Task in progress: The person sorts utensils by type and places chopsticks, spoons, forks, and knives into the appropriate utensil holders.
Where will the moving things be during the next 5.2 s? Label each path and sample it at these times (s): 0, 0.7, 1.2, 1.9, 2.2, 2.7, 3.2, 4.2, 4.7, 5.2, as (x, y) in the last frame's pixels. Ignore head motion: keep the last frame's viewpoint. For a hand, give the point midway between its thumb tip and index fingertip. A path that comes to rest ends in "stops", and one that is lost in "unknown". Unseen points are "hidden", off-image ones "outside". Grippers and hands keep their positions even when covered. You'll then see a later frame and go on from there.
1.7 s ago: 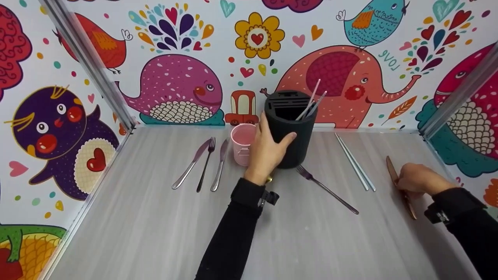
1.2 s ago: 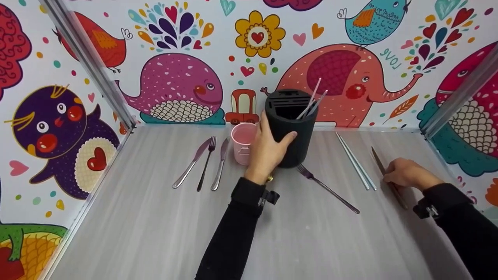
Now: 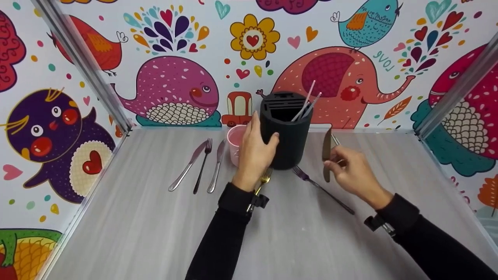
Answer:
copper table knife: (327, 156) (285, 146) (260, 138) (250, 133) (245, 143) (242, 142) (232, 142) stops
left hand: (266, 125) (239, 135) (239, 143) (238, 144) (236, 145) (239, 147) (241, 146) (263, 155) (270, 133) (270, 133)
right hand: (326, 165) (280, 155) (253, 143) (246, 138) (242, 147) (244, 150) (262, 156) (307, 167) (309, 184) (313, 188)

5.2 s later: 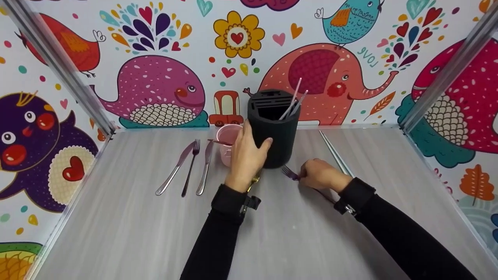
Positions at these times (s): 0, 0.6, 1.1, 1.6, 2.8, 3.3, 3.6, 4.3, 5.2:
purple metal fork: (312, 185) (314, 182) (305, 143) (317, 109) (286, 114) (280, 118) hidden hidden hidden
right hand: (302, 186) (304, 177) (305, 143) (315, 113) (282, 121) (278, 125) (274, 126) (284, 142) (258, 190)

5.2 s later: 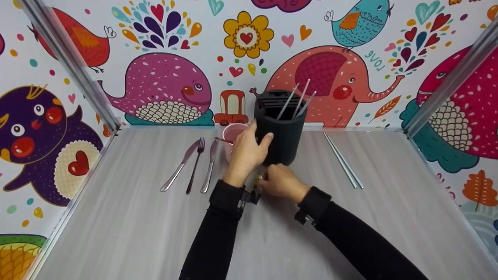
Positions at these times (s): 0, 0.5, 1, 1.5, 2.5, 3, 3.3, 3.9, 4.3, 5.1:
gold fork: (259, 183) (250, 203) (260, 200) (260, 201) (260, 201) (256, 203) (259, 193) (282, 167) (272, 125) (275, 115)
left hand: (263, 129) (263, 128) (263, 129) (262, 131) (265, 176) (256, 195) (256, 197) (286, 168) (278, 129) (278, 115)
right hand: (262, 190) (260, 191) (264, 191) (280, 162) (295, 124) stops

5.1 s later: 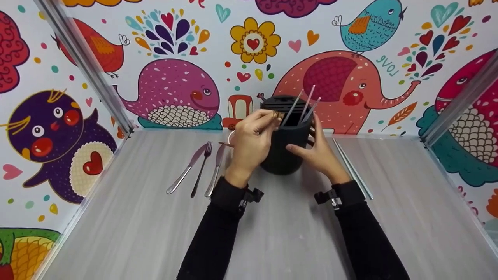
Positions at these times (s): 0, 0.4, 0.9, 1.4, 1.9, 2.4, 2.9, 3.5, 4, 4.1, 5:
dark slim fork: (201, 169) (201, 169) (201, 169) (201, 169) (201, 169) (201, 169) (201, 169) (201, 169) (203, 163) (203, 163) (211, 151)
left hand: (280, 120) (280, 122) (279, 123) (278, 125) (277, 126) (275, 128) (261, 128) (204, 155) (201, 168) (201, 166) (213, 149)

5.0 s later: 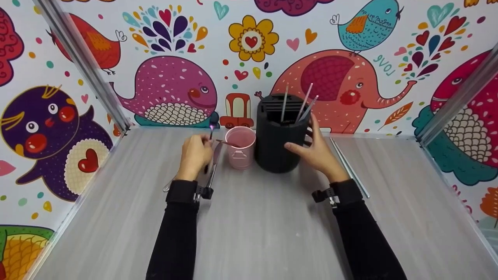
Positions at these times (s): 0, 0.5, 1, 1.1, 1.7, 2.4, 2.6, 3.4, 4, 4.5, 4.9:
dark slim fork: (209, 148) (205, 114) (228, 109) (236, 111) (262, 116) (268, 117) (270, 116) hidden hidden hidden hidden
silver table knife: (167, 187) (167, 187) (167, 187) (167, 187) (167, 187) (167, 187) (167, 187) (167, 187) (167, 187) (167, 187) (192, 158)
left hand: (210, 147) (209, 116) (243, 115) (252, 118) (273, 124) (276, 124) (276, 123) (269, 124) (218, 125) (191, 154) (188, 170)

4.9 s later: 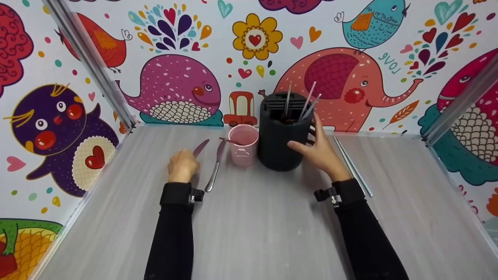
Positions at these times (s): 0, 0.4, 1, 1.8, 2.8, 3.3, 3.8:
silver table knife: (195, 156) (193, 156) (193, 158) (205, 140) (210, 111) (244, 122) (249, 126)
left hand: (192, 167) (189, 167) (190, 171) (202, 149) (217, 117) (249, 130) (253, 133)
right hand: (301, 128) (300, 128) (298, 130) (300, 149) (254, 156) (251, 153) (250, 152)

